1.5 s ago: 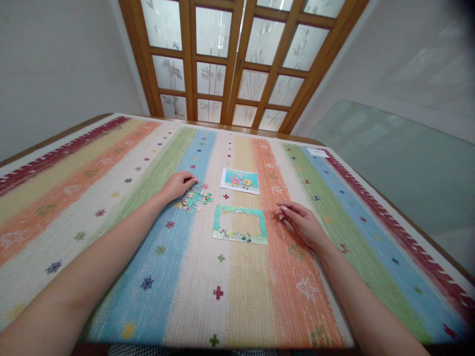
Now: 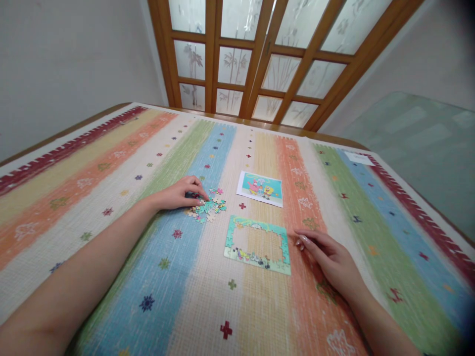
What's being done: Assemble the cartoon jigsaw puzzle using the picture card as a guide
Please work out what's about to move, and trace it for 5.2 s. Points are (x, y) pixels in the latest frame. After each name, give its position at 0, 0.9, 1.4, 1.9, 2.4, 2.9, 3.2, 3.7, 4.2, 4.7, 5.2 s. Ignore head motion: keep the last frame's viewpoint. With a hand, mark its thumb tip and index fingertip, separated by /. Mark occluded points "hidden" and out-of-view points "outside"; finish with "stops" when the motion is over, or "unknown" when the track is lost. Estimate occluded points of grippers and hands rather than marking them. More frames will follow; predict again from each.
left hand: (202, 203)/(207, 201) (205, 197)/(201, 195) (206, 195)/(209, 191) (206, 193)/(210, 191) (205, 190)/(207, 190) (195, 215)/(198, 204) (191, 218)/(194, 210) (195, 212)/(198, 209) (198, 205)/(196, 210) (197, 205)/(199, 199) (192, 212)/(195, 210)

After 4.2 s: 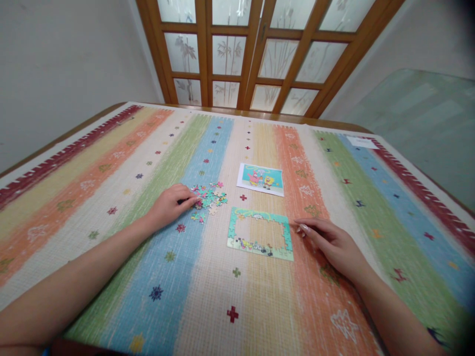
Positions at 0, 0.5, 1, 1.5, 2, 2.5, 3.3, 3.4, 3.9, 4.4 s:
pink jigsaw piece: hidden hidden hidden (196, 208) (195, 208) (231, 222) (242, 230) (247, 231) (251, 236) (248, 238)
left hand: (199, 200)/(197, 204) (198, 199)/(200, 194) (194, 206)/(196, 204) (192, 218)/(192, 208) (198, 209)/(193, 206) (228, 222)/(224, 226) (239, 230)/(239, 237) (235, 232)/(237, 237) (233, 263)/(247, 252) (232, 265)/(247, 255)
right hand: (302, 228)/(294, 224) (302, 227)/(293, 224) (303, 228)/(294, 225) (303, 229)/(294, 225) (302, 228)/(294, 225) (276, 235)/(268, 236) (247, 225)/(253, 236) (249, 223)/(256, 235) (253, 229)/(256, 236) (247, 234)/(254, 238)

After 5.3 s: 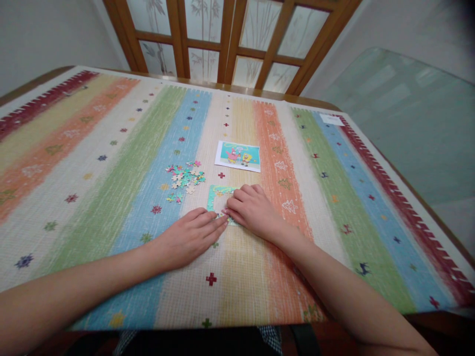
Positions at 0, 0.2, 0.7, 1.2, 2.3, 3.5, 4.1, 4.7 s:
left hand: (212, 237)/(226, 228) (214, 236)/(227, 227) (215, 236)/(228, 225) (208, 224)/(214, 218) (172, 178)/(178, 177) (170, 188)/(171, 182) (163, 172)/(166, 175) (176, 180)/(190, 171)
right hand: (226, 211)/(233, 211) (230, 203)/(234, 206) (226, 207)/(230, 212) (235, 195)/(239, 204) stops

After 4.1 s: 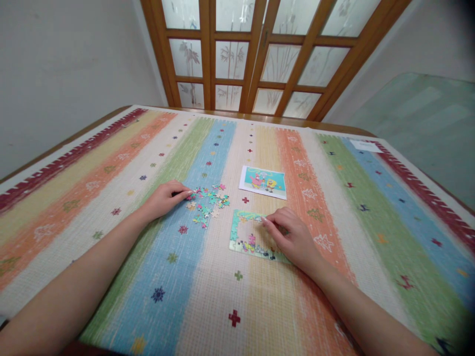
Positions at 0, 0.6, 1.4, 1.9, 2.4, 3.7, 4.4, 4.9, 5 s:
pink jigsaw piece: (223, 187) (223, 187) (223, 187) (223, 188) (242, 203) (251, 241) stops
left hand: (192, 194)/(193, 196) (202, 201)/(215, 194) (211, 191)/(214, 187) (224, 189)/(220, 185) (240, 202)/(240, 205) (249, 241)/(241, 235) (248, 240)/(242, 227) (235, 252)/(244, 241) (236, 254)/(245, 242)
right hand: (264, 221)/(266, 230) (264, 222)/(266, 230) (264, 221)/(265, 230) (264, 221)/(265, 230) (264, 221)/(264, 229) (257, 257)/(264, 267) (257, 244)/(261, 252) stops

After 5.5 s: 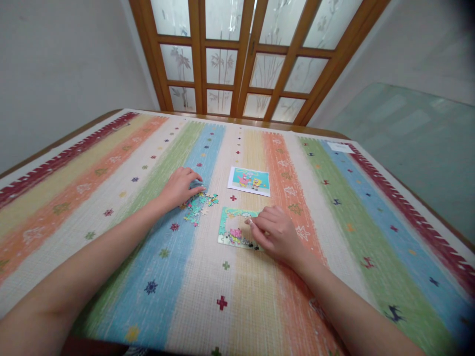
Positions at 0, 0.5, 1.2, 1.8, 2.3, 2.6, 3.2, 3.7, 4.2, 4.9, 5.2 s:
turquoise patterned jigsaw piece: hidden hidden hidden (205, 187) (221, 185) (249, 225) (246, 236) stops
left hand: (204, 188)/(201, 182) (205, 188)/(200, 184) (207, 190)/(203, 183) (207, 187)/(203, 185) (221, 185)/(216, 189) (249, 225)/(242, 227) (230, 248)/(242, 237) (229, 255)/(240, 240) (228, 253)/(240, 239) (229, 254)/(242, 239) (226, 244)/(234, 235)
right hand: (251, 223)/(253, 232) (255, 218)/(256, 228) (254, 220)/(255, 228) (253, 221)/(254, 228) (253, 217)/(249, 218) (254, 229)/(249, 226) (255, 241)/(249, 241) (252, 240)/(248, 242) (252, 243)/(245, 245) (251, 242)/(244, 239) (259, 239)/(248, 237)

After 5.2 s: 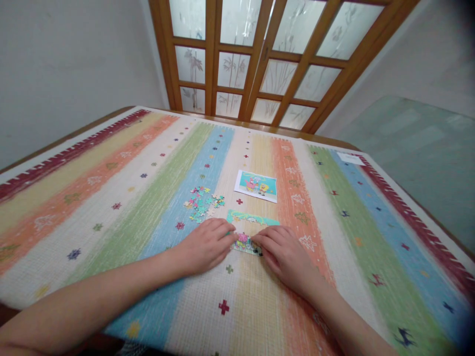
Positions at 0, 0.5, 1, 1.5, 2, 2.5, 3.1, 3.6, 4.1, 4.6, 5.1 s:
left hand: (231, 247)/(239, 239) (193, 191)/(190, 187) (195, 192)/(192, 188) (193, 192)/(192, 188) (188, 191)/(192, 188) (191, 204)/(190, 198) (196, 203)/(190, 201) (197, 203)/(192, 203) (199, 203)/(199, 199) (198, 201)/(196, 202) (197, 202)/(194, 199)

